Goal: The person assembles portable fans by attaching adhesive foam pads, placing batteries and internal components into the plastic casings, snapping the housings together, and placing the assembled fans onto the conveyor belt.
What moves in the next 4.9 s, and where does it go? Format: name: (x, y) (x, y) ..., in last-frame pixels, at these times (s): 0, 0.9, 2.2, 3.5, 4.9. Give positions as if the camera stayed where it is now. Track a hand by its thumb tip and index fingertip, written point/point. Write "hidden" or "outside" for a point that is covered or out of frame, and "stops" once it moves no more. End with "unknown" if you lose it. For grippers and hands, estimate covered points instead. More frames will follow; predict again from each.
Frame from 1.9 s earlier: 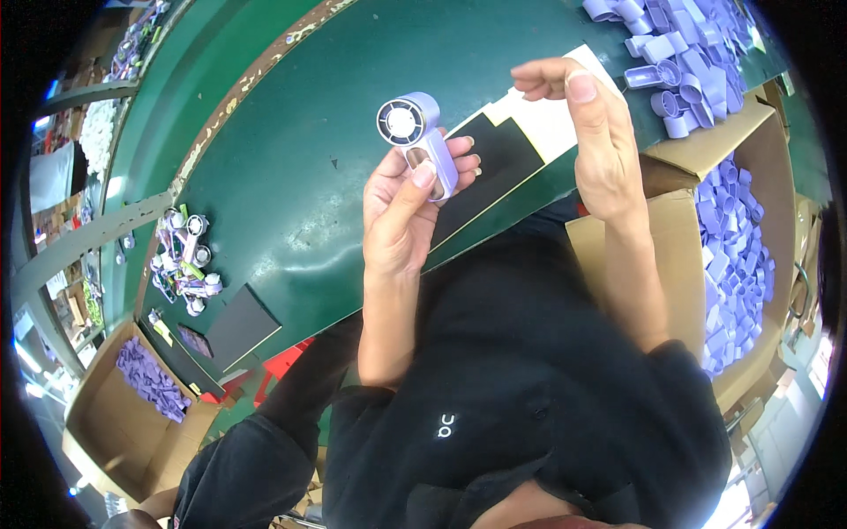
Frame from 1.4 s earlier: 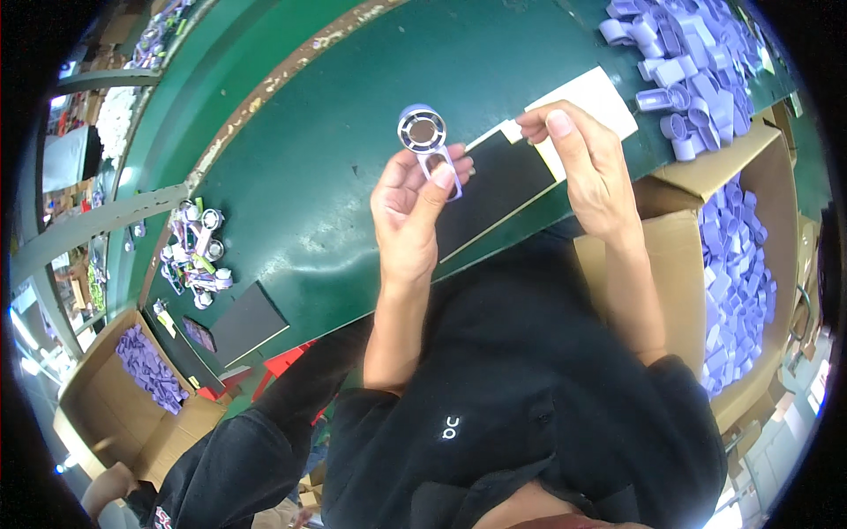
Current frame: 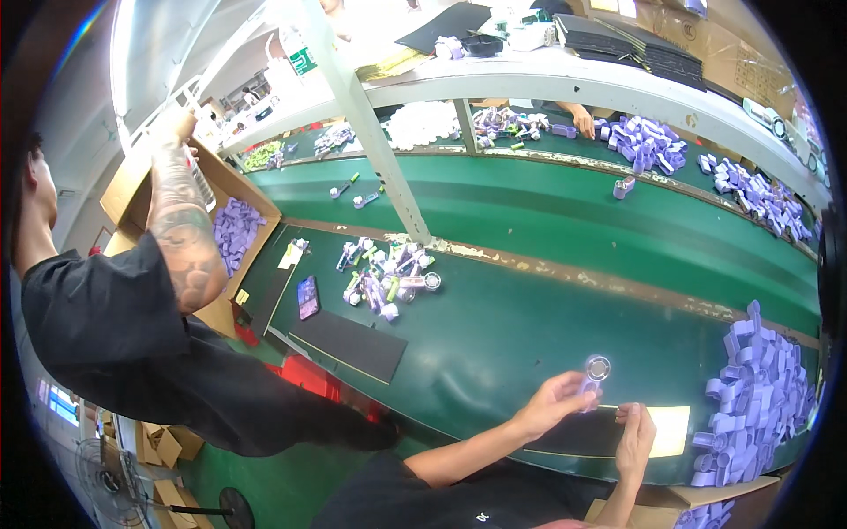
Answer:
purple portable fan: (594, 380) (588, 368) (599, 273) (607, 290) (575, 195)
left hand: (589, 395)/(596, 381) (583, 383)/(588, 370) (593, 283)/(593, 280) (603, 304)/(603, 289) (583, 209)/(560, 191)

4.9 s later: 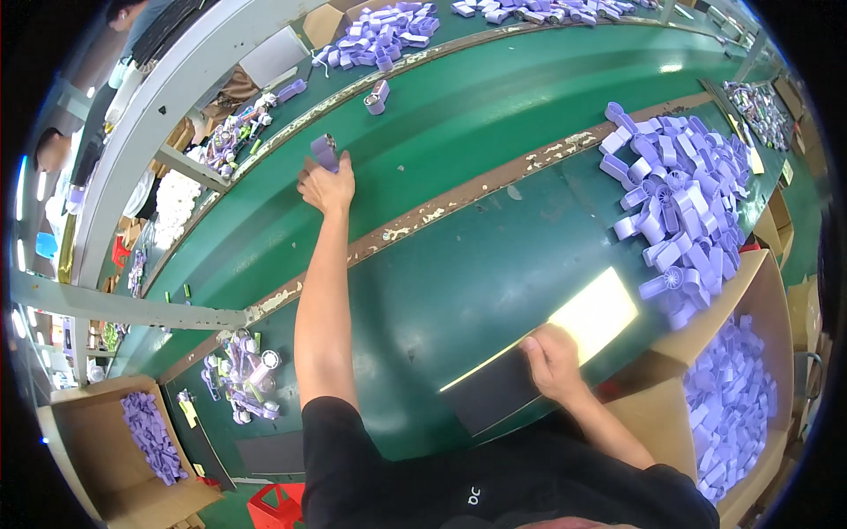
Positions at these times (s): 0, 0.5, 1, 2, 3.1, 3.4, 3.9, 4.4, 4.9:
black foam pad sheet with exposed yellow backing: (543, 354) (542, 354) (481, 337) (484, 329) stops
left hand: (343, 158)/(310, 161) (378, 259)/(344, 236) (358, 435)/(334, 429) (363, 447)/(345, 441) (362, 444)/(345, 439) (353, 454)/(338, 445) (346, 439)/(324, 434) (393, 437)/(384, 428) (424, 435)/(419, 424)
right hand: (528, 341)/(530, 346) (525, 335)/(529, 345) (465, 318)/(461, 332) (431, 272)/(438, 286) (428, 277)/(436, 292) (408, 298)/(408, 299) (411, 291)/(418, 302) stops

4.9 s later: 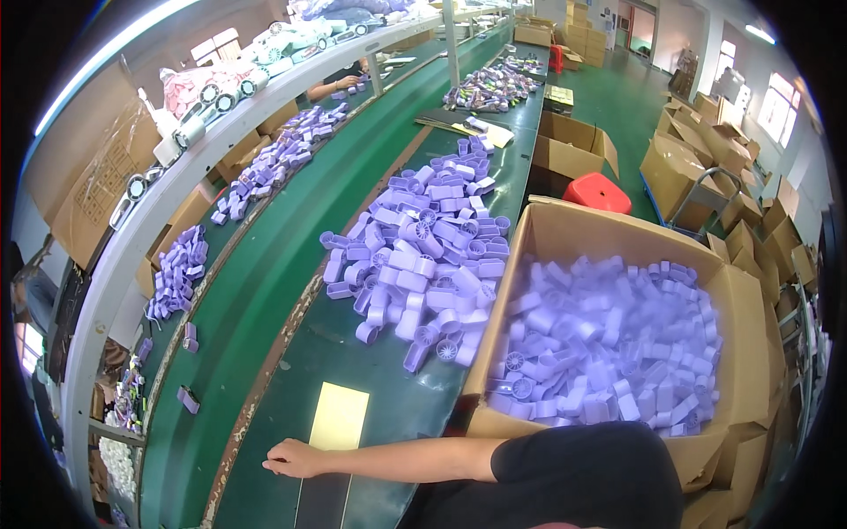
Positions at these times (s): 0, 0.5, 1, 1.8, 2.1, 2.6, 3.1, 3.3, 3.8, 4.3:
right hand: (265, 465)/(282, 471) (272, 456)/(285, 461) (272, 456)/(286, 462) (271, 459)/(286, 464) (273, 457)/(288, 462) (270, 459)/(285, 464) (271, 460)/(285, 465) (270, 458)/(284, 463) (236, 439)/(206, 430) (247, 516)/(227, 485)

